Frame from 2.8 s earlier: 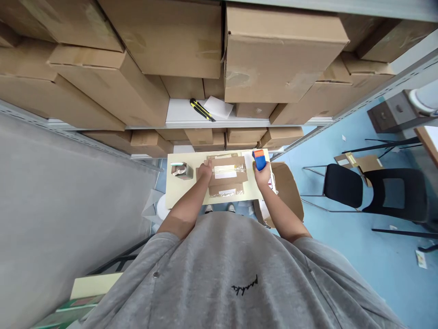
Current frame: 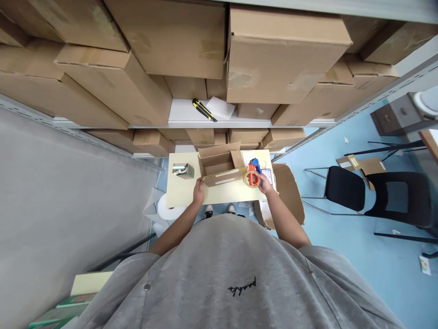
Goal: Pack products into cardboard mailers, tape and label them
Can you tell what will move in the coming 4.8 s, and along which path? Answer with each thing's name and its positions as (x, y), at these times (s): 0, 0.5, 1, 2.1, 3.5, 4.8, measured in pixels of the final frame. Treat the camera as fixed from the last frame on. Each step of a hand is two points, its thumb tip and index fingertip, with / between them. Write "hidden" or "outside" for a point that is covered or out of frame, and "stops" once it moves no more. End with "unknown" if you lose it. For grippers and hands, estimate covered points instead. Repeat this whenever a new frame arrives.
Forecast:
blue and orange tape dispenser: (253, 174) (254, 175) (246, 181) (245, 185) stops
green and white product carton: (182, 171) (182, 171) (182, 171) (182, 171) (192, 159) (186, 170)
left hand: (202, 183)/(204, 178) (199, 172)/(201, 171) (199, 176)/(200, 174) (192, 177)/(196, 175) (197, 167)/(181, 154) (190, 178)/(191, 174)
right hand: (254, 174)/(255, 173) (254, 175)/(256, 176) (245, 178)/(246, 178) (241, 165)/(242, 161) (231, 177)/(237, 154) (239, 164)/(241, 156)

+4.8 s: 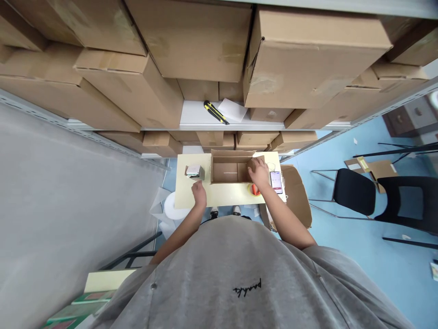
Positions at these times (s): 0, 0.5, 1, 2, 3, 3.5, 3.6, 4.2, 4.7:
crumpled white packing paper: hidden hidden hidden outside (213, 323) (212, 313) (212, 313) (211, 328) outside
left hand: (200, 181)/(201, 177) (204, 182)/(206, 178) (182, 287)/(174, 284) outside (219, 321)/(218, 324) unknown
right hand: (250, 168)/(252, 160) (217, 175)/(212, 172) (184, 265)/(173, 263) outside (211, 320)/(209, 319) (213, 312)/(210, 316) (213, 314)/(210, 314) outside outside

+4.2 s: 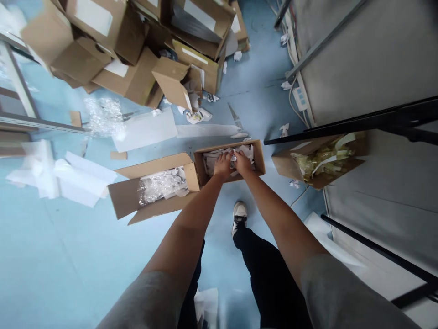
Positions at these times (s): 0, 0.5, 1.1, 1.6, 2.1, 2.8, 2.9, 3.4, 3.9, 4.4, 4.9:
crumpled white packing paper: (233, 159) (237, 174) hidden hidden outside outside stops
left hand: (235, 169)/(232, 151) (241, 187)/(241, 162) unknown
right hand: (235, 161)/(232, 154) (241, 175)/(238, 161) unknown

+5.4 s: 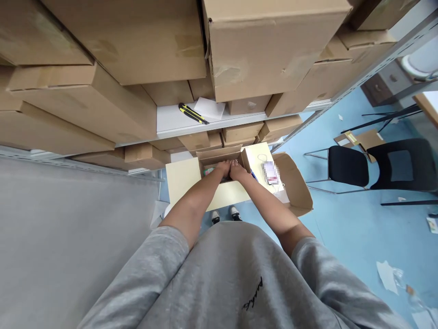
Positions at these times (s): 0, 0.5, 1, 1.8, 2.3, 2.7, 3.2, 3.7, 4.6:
wad of clear bubble wrap: hidden hidden hidden (275, 316) (275, 316) (275, 316) (274, 309) (277, 314) outside
left hand: (230, 174)/(233, 163) (222, 171)/(220, 163) (195, 182)/(195, 172) outside outside outside (273, 301)/(278, 310) (279, 313)/(277, 311) outside
right hand: (231, 172)/(231, 161) (232, 172)/(229, 164) (207, 172)/(204, 169) outside outside outside (270, 303)/(274, 312) (273, 308)/(276, 309) outside

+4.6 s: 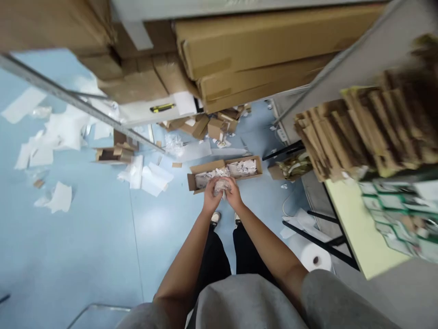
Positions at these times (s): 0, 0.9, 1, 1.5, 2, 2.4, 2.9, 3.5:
wad of clear bubble wrap: (222, 186) hidden hidden hidden outside hidden hidden hidden

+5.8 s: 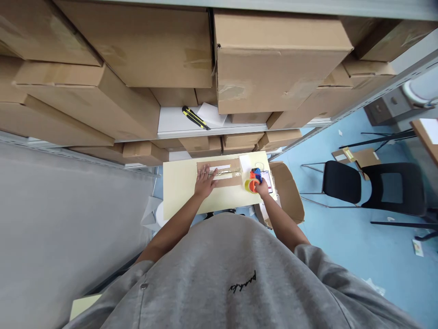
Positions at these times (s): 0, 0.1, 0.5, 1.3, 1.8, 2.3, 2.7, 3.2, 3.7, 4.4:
blue and orange tape dispenser: (253, 180) (256, 178) (239, 172) (223, 172) (219, 171) (213, 172) (212, 172) (216, 170) stops
left hand: (217, 181)/(217, 170) (217, 181)/(217, 170) (213, 180)/(216, 171) (211, 167)/(211, 170) (209, 169)/(208, 171) (204, 173)/(203, 174) (203, 172)/(201, 176) (199, 171)/(197, 175) (196, 169)/(195, 172) (200, 174)/(199, 176)
right hand: (255, 184)/(255, 178) (257, 181)/(257, 175) (242, 177)/(241, 168) (226, 179)/(225, 167) (224, 178)/(222, 165) (216, 179)/(216, 168) (214, 179)/(215, 168) (217, 178)/(218, 163) (220, 175)/(221, 160) (220, 175)/(219, 163)

